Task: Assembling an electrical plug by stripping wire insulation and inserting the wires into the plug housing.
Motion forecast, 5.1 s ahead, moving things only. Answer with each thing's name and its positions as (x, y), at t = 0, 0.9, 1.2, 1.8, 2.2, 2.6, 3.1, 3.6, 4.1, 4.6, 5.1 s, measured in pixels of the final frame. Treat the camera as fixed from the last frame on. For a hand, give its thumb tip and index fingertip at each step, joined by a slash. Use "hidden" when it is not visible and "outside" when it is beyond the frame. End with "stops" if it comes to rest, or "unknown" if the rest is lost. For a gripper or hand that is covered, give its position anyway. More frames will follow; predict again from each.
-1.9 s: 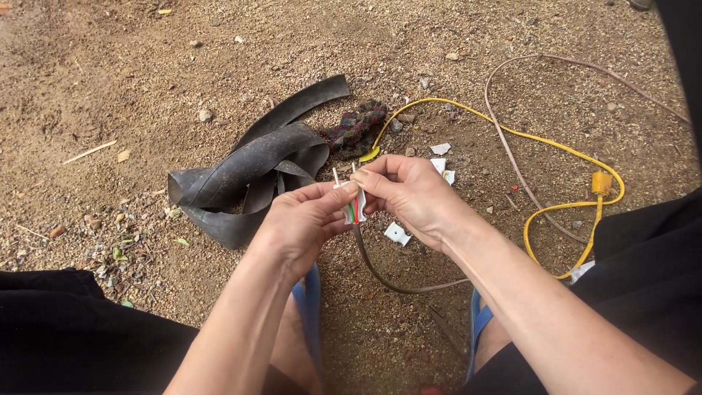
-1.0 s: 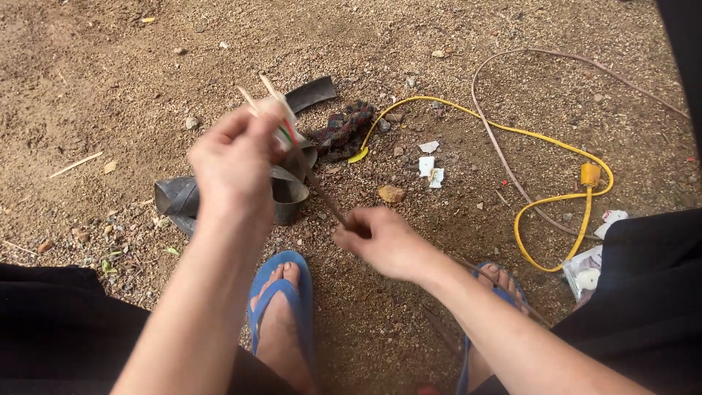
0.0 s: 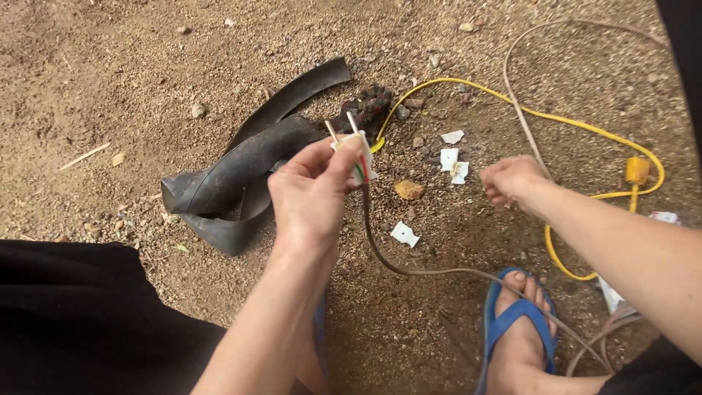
white two-pin plug with brown cord: (355, 160) (376, 180) (376, 183) (359, 186) (361, 191) (366, 193) (366, 193) (366, 190) (355, 185) (359, 182) (367, 184)
white plastic plug cover: (405, 234) (412, 244) (415, 247) (412, 245) (414, 247) (421, 246) (424, 246) (440, 202) (433, 183) (388, 183) (395, 191)
left hand: (360, 144)/(349, 142) (382, 165)/(371, 161) (380, 168)/(369, 164) (361, 171)/(350, 168) (363, 176)/(354, 175) (369, 178)/(359, 176) (369, 180)/(357, 178) (372, 175)/(359, 174) (361, 171)/(349, 169) (363, 169)/(352, 168) (368, 171)/(358, 170)
right hand: (486, 181)/(486, 179) (418, 259)/(426, 250) (421, 259)/(431, 249) (416, 258)/(423, 241) (418, 256)/(429, 247) (421, 255)/(429, 254) (422, 232)/(427, 240) (441, 187)/(440, 182) (439, 160)/(429, 163) (397, 151)/(387, 155) (405, 166)/(399, 154)

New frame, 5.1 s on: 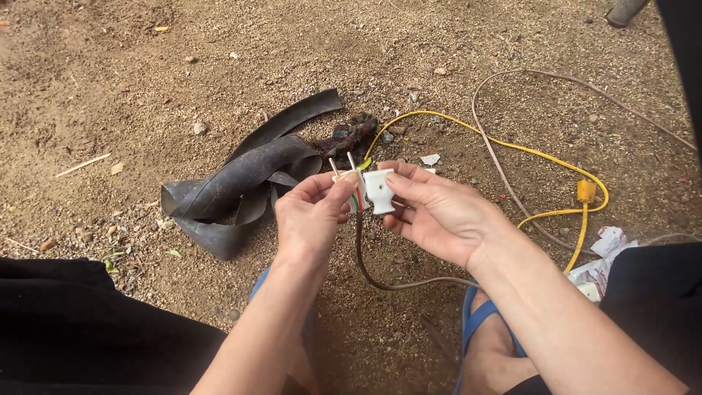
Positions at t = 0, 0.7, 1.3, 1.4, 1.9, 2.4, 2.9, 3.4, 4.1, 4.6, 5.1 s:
white two-pin plug with brown cord: (352, 191) (349, 188) (341, 179) (340, 179) (334, 177) (343, 174) (341, 179) (351, 167) (382, 172) (362, 167) (363, 174)
white plastic plug cover: (380, 190) (355, 181) (415, 151) (419, 153) (383, 193) (343, 160) (343, 165) (356, 155) (389, 163) (371, 160) (372, 166)
dark patterned cloth rag: (350, 136) (350, 136) (350, 136) (350, 136) (350, 136) (350, 136) (338, 128) (351, 118) (428, 149) (398, 167) (414, 162)
left hand: (354, 179)/(344, 179) (353, 183)/(348, 182) (343, 163)/(335, 167) (343, 163)/(335, 168) (332, 164)/(325, 175) (347, 160)/(339, 159) (341, 171)/(339, 167) (346, 157)/(350, 152) (382, 161)/(386, 157) (354, 153)/(367, 148) (373, 160)/(369, 151)
right hand: (387, 173)/(381, 165) (363, 163)/(361, 165) (408, 157)/(393, 132) (410, 159)/(397, 131) (389, 196)/(368, 173) (335, 153)/(340, 140) (364, 145)/(359, 148) (381, 93)/(362, 99) (402, 144)/(394, 131) (390, 136)/(365, 137) (430, 97)/(416, 117)

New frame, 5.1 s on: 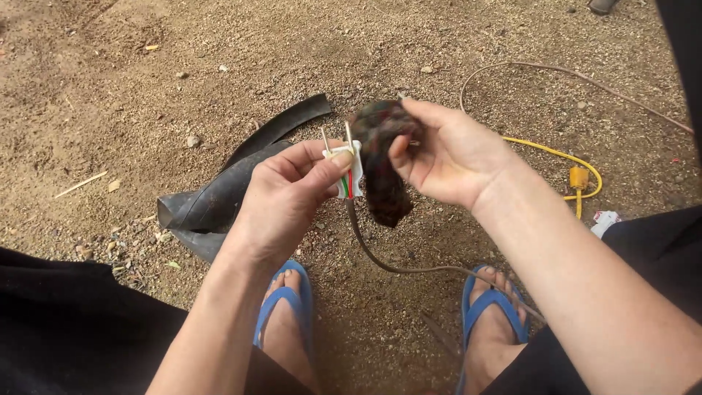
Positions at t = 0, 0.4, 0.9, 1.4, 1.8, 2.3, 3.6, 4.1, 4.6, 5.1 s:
white two-pin plug with brown cord: (343, 172) (353, 191) (349, 185) (351, 183) (343, 178) (346, 187) (353, 208) (341, 198) (351, 196) (354, 201)
white plastic plug cover: (351, 163) (361, 183) (356, 178) (360, 177) (354, 170) (353, 168) (368, 208) (361, 195) stops
dark patterned cloth rag: (383, 154) (348, 215) (354, 224) (357, 219) (349, 218) (367, 199) (379, 228) (385, 204) (364, 224) (365, 227)
left hand: (351, 158)/(348, 149) (362, 181)/(358, 168) (356, 170)/(352, 162) (358, 170)/(352, 166) (351, 163)/(345, 160) (355, 170)/(346, 169) (361, 199)/(358, 193) (353, 185)/(347, 183) (360, 183)/(352, 183) (365, 188)/(356, 185)
right hand: (405, 92)/(395, 114) (361, 164)/(357, 159) (361, 162)/(372, 171) (372, 157)/(379, 169) (365, 167)/(360, 174) (352, 167)/(355, 177) (366, 196)/(370, 195) (394, 155)/(394, 166) (370, 173)/(366, 186) (377, 175)/(376, 191)

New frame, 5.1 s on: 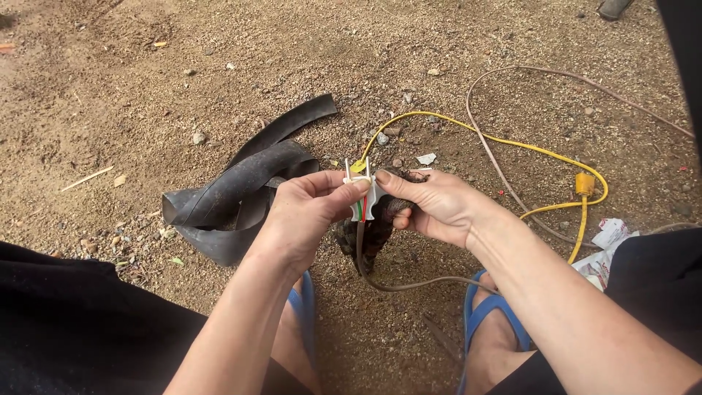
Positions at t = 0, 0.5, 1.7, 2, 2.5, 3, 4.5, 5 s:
white two-pin plug with brown cord: (360, 199) (349, 194) (355, 201) (358, 206) (364, 212) (360, 208) (352, 215) (348, 206)
white plastic plug cover: (372, 193) (363, 187) (371, 197) (374, 201) (375, 209) (376, 203) hidden hidden
dark patterned cloth rag: (371, 225) (368, 222) (386, 188) (362, 237) (367, 237) (370, 230) (364, 245) (370, 240)
left hand: (371, 186)/(363, 183) (357, 181)/(349, 182) (365, 190)/(356, 188) (367, 196)/(358, 194) (374, 203)/(364, 199) (369, 196)/(362, 196) (359, 206)/(352, 202) (356, 195)/(347, 193)
right hand: (383, 173)/(382, 189) (370, 179)/(370, 191) (392, 152)/(378, 165) (381, 186)/(369, 190) (383, 194)/(380, 192) (386, 185)/(383, 189) (372, 207)/(371, 212) (377, 199)/(373, 202)

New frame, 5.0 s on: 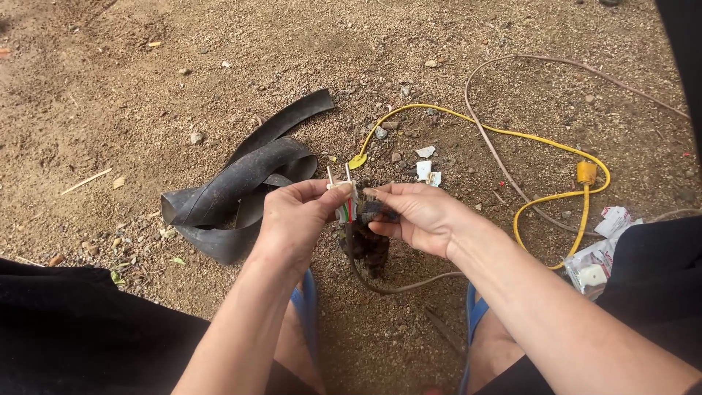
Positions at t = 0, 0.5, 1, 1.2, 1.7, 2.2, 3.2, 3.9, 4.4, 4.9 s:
white two-pin plug with brown cord: (343, 202) (352, 213) (354, 211) (353, 210) (347, 209) (338, 197) (349, 202) (345, 200) (349, 209) (346, 207)
left hand: (351, 190)/(342, 188) (361, 202)/(349, 199) (363, 200)/(352, 198) (359, 198)/(348, 199) (355, 199)/(345, 199) (342, 183)/(334, 185) (361, 189)/(350, 187) (349, 185)/(337, 185) (357, 194)/(347, 195) (352, 192)/(342, 194)
right hand: (374, 193)/(370, 197) (375, 207)/(377, 206) (375, 210)/(373, 210) (375, 209)/(372, 209) (367, 212)/(364, 197) (373, 188)/(373, 189) (397, 191)/(388, 194) (372, 205)/(368, 203) (362, 218)/(364, 206) (377, 200)/(371, 205)

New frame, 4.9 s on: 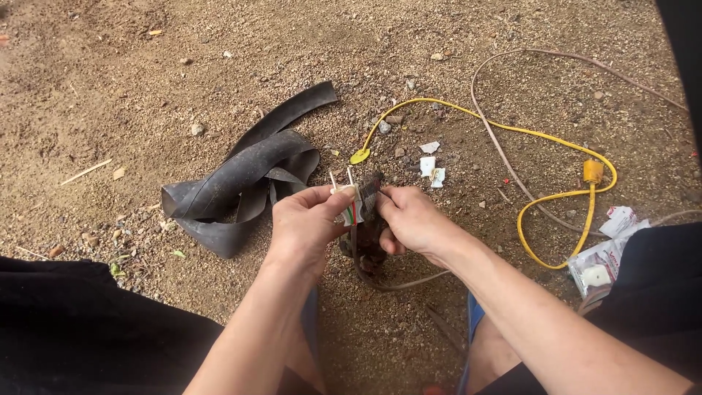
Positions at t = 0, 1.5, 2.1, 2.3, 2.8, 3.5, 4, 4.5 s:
white two-pin plug with brown cord: (348, 205) (334, 230) (333, 239) (311, 215) (344, 190) (293, 171) (296, 172) (300, 177)
white plastic plug cover: hidden (356, 229) (352, 238) (334, 210) (361, 192) (335, 151) (316, 168) (314, 174)
dark patterned cloth rag: (367, 225) (290, 126) (85, 129) (181, 233) stops
left hand: (354, 191)/(344, 193) (335, 222)/(337, 220) (329, 231)/(332, 230) (309, 208)/(314, 207) (348, 177)/(338, 175) (293, 151)/(282, 151) (296, 160)/(289, 158) (298, 168)/(299, 168)
right hand: (379, 198)/(373, 203) (285, 110)/(277, 110) (145, 95)/(117, 92) (297, 64)/(290, 51) (366, 183)/(366, 185) (354, 156)/(352, 158) (332, 175)/(330, 174) (320, 179)/(323, 186)

